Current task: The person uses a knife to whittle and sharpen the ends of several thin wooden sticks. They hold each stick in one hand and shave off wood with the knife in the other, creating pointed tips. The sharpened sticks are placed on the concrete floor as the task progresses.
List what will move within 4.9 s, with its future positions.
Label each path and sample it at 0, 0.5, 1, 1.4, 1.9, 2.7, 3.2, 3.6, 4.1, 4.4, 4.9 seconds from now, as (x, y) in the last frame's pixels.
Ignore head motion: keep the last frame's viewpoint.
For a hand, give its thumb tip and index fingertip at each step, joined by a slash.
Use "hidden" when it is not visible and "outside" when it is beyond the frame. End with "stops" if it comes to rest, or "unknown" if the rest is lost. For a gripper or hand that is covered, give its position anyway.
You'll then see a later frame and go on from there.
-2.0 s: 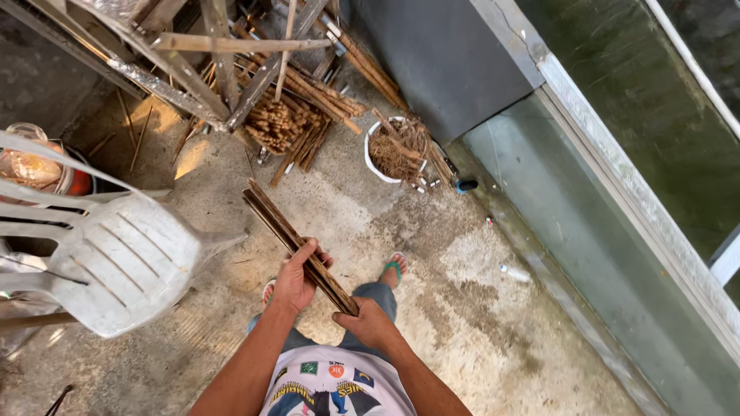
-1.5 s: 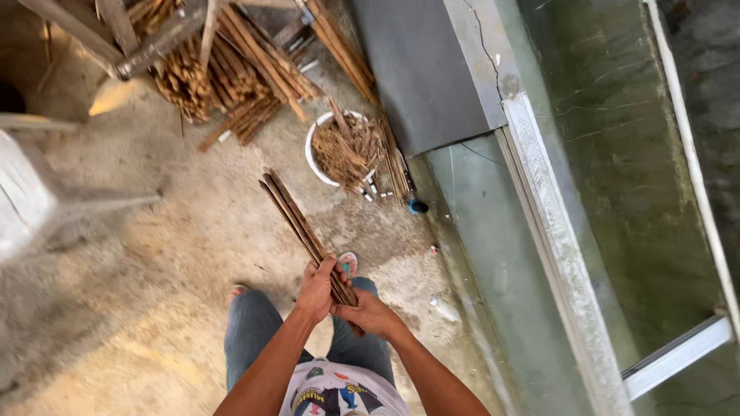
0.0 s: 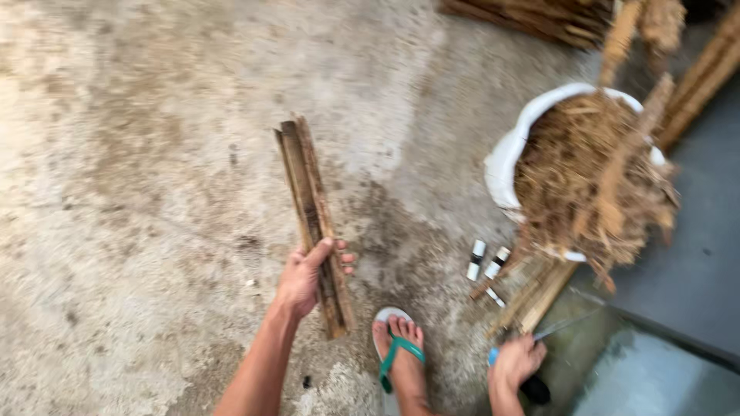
black-handled knife: (553, 329) (304, 286) (186, 373) outside outside outside outside outside (256, 389) (269, 345) (273, 315)
bundle of bamboo sticks: (312, 229) (184, 277) outside outside stops
dark pointed wooden stick: (320, 214) (227, 242) (110, 362) outside outside outside outside outside (135, 398) (193, 345) (193, 320)
small dark splinter: hidden hidden hidden hidden hidden hidden hidden hidden outside outside (130, 409)
left hand: (328, 239)/(337, 240) (241, 279)/(253, 268) outside outside outside unknown
right hand: (531, 332)/(528, 334) (294, 322)/(295, 306) (198, 410)/(200, 409) outside outside outside outside outside outside (266, 384)/(279, 386) (268, 356)/(281, 359)

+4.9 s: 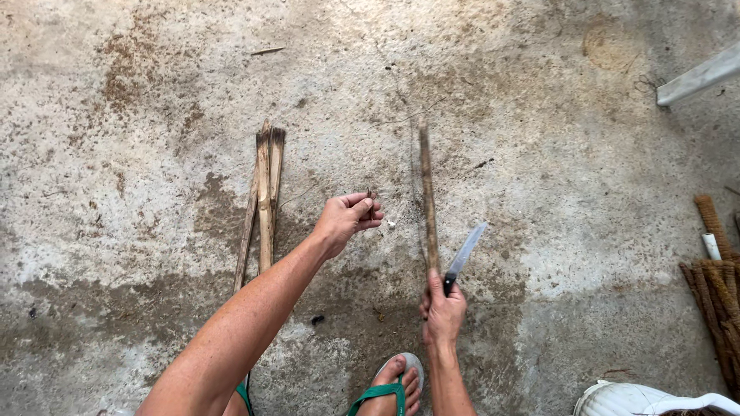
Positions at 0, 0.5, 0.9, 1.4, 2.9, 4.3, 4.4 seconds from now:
black-handled knife: (462, 259) (484, 274) (470, 271) (432, 264) (586, 237) (469, 225) (456, 225)
bundle of bamboo sticks: (262, 208) (262, 208) (263, 202) (261, 226) stops
dark pointed wooden stick: (429, 206) (439, 209) (442, 207) (438, 247) stops
wide flat bamboo slat: (265, 202) (265, 202) (267, 195) (333, 177) (400, 286) (408, 279) (402, 267)
small dark splinter: (370, 201) (408, 264) stops
left hand: (369, 199)/(376, 200) (358, 209)/(340, 199) (281, 220)/(262, 213) (332, 175)/(342, 175) (450, 297)/(472, 289) (434, 268)/(418, 248) (429, 258)/(419, 234)
right hand: (437, 273)/(435, 284) (460, 286)/(458, 285) (446, 287)/(443, 290) (406, 293)/(402, 281) (568, 297)/(542, 251) (469, 292)/(469, 263) (460, 291)/(460, 264)

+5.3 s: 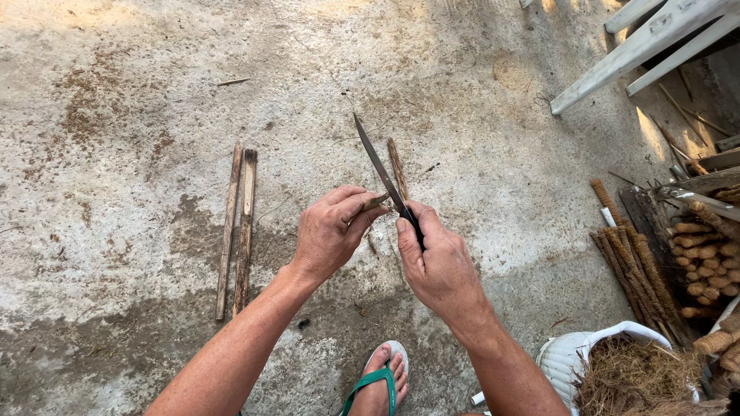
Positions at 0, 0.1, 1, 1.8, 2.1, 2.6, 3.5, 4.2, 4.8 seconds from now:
black-handled knife: (387, 183) (385, 182) (398, 172) (383, 180) (388, 172) (385, 188) (393, 274) (422, 326) (393, 257)
wide flat bamboo slat: (372, 203) (372, 203) (372, 206) (372, 211) (374, 210) (367, 218) (357, 253) (376, 287) (375, 229)
left hand: (382, 215)/(382, 204) (382, 215)/(381, 204) (382, 215)/(379, 204) (386, 218)/(384, 206) (375, 219)/(373, 183) (535, 11)/outside (348, 269)/(334, 254) (370, 300)/(362, 296) (352, 216)/(349, 201)
right hand: (401, 224)/(400, 207) (399, 224)/(398, 207) (403, 221)/(396, 220) (394, 224)/(396, 226) (403, 216)/(409, 227) (398, 216)/(405, 229) (381, 285)/(403, 287) (416, 314)/(425, 314) (367, 241)/(376, 248)

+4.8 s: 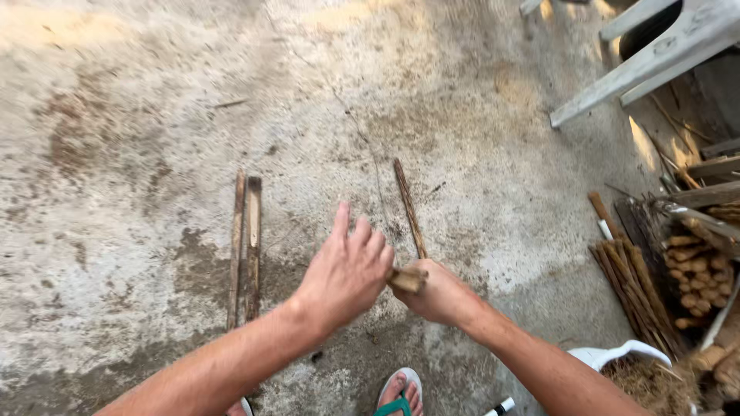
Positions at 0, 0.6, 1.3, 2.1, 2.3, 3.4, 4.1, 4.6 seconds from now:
black-handled knife: (414, 303) (382, 223) (365, 235) (351, 250) hidden hidden (361, 243) (366, 252)
wide flat bamboo slat: (399, 278) (377, 240) (365, 245) (381, 275) (394, 298) (389, 316) (399, 275) (362, 228)
left hand: (376, 269)/(370, 249) (447, 80)/(462, 14) (369, 145)/(379, 102) (415, 286)/(430, 259) (431, 311)/(443, 282) (467, 367)/(432, 362) (419, 307)/(430, 278) (371, 241)/(367, 236)
right hand: (388, 289)/(397, 296) (393, 247)/(398, 254) (383, 254)/(380, 263) (373, 289)/(369, 288) (387, 309)/(381, 306) (386, 317)/(385, 312) (373, 291)/(361, 297) (359, 256)/(362, 262)

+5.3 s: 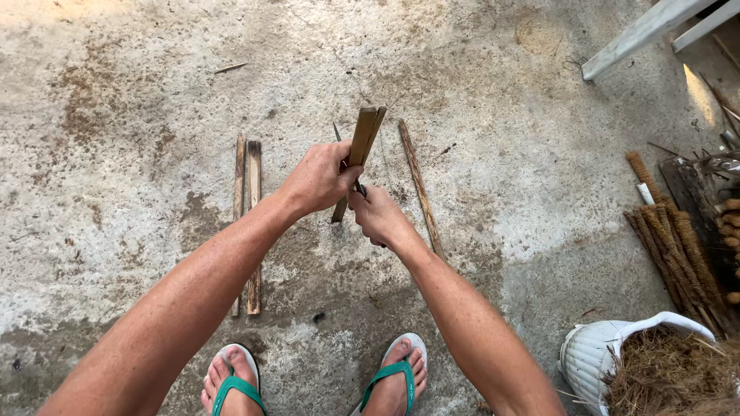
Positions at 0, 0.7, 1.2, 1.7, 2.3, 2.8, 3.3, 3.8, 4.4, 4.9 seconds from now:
black-handled knife: (356, 183) (353, 182) (356, 189) (359, 203) hidden hidden hidden hidden hidden hidden
wide flat bamboo slat: (357, 159) (353, 168) (362, 180) (350, 215) (344, 217) (329, 202) (322, 197) (342, 219) (383, 281) (376, 277)
thin bamboo strip: hidden hidden hidden hidden hidden hidden (341, 182) (369, 228) (401, 281) (399, 283)
left hand: (356, 168)/(357, 169) (317, 180)/(340, 161) (347, 99)/(348, 76) (340, 128)/(343, 105) (355, 215)/(361, 189) (355, 196)/(353, 191) (352, 196)/(353, 187) (362, 214)/(366, 208) (383, 276)/(388, 255) (380, 270)/(384, 243)
right hand: (353, 193)/(350, 210) (367, 200)/(367, 212) (376, 197)/(386, 207) (361, 206)/(375, 209) (343, 225)/(351, 239) (357, 211)/(360, 223) (359, 226)/(360, 231) (353, 235)/(358, 242) (358, 234)/(350, 243) (361, 229)/(351, 237)

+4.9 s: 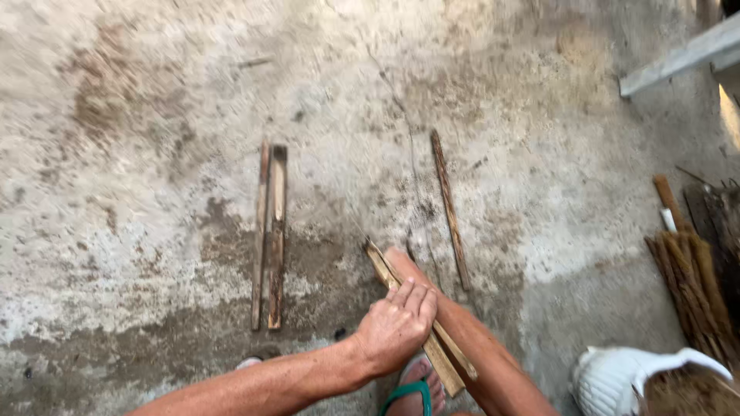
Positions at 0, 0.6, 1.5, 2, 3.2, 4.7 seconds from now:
black-handled knife: hidden hidden (365, 234) (351, 204) (479, 247) (436, 269)
wide flat bamboo slat: (414, 321) (406, 304) (346, 236) (374, 234) (365, 189) (427, 238)
thin bamboo strip: (439, 330) (428, 313) (363, 227) hidden (479, 198) (566, 280)
left hand: (418, 313)/(425, 284) (403, 299)/(415, 273) (374, 228)/(381, 218) (389, 249)/(404, 224) (396, 162)/(387, 158) (456, 216)/(462, 201)
right hand: (386, 253)/(375, 261) (378, 242)/(370, 250) (373, 245)/(379, 245) (377, 247)/(378, 246) (455, 268)/(445, 263) (411, 297)/(407, 286)

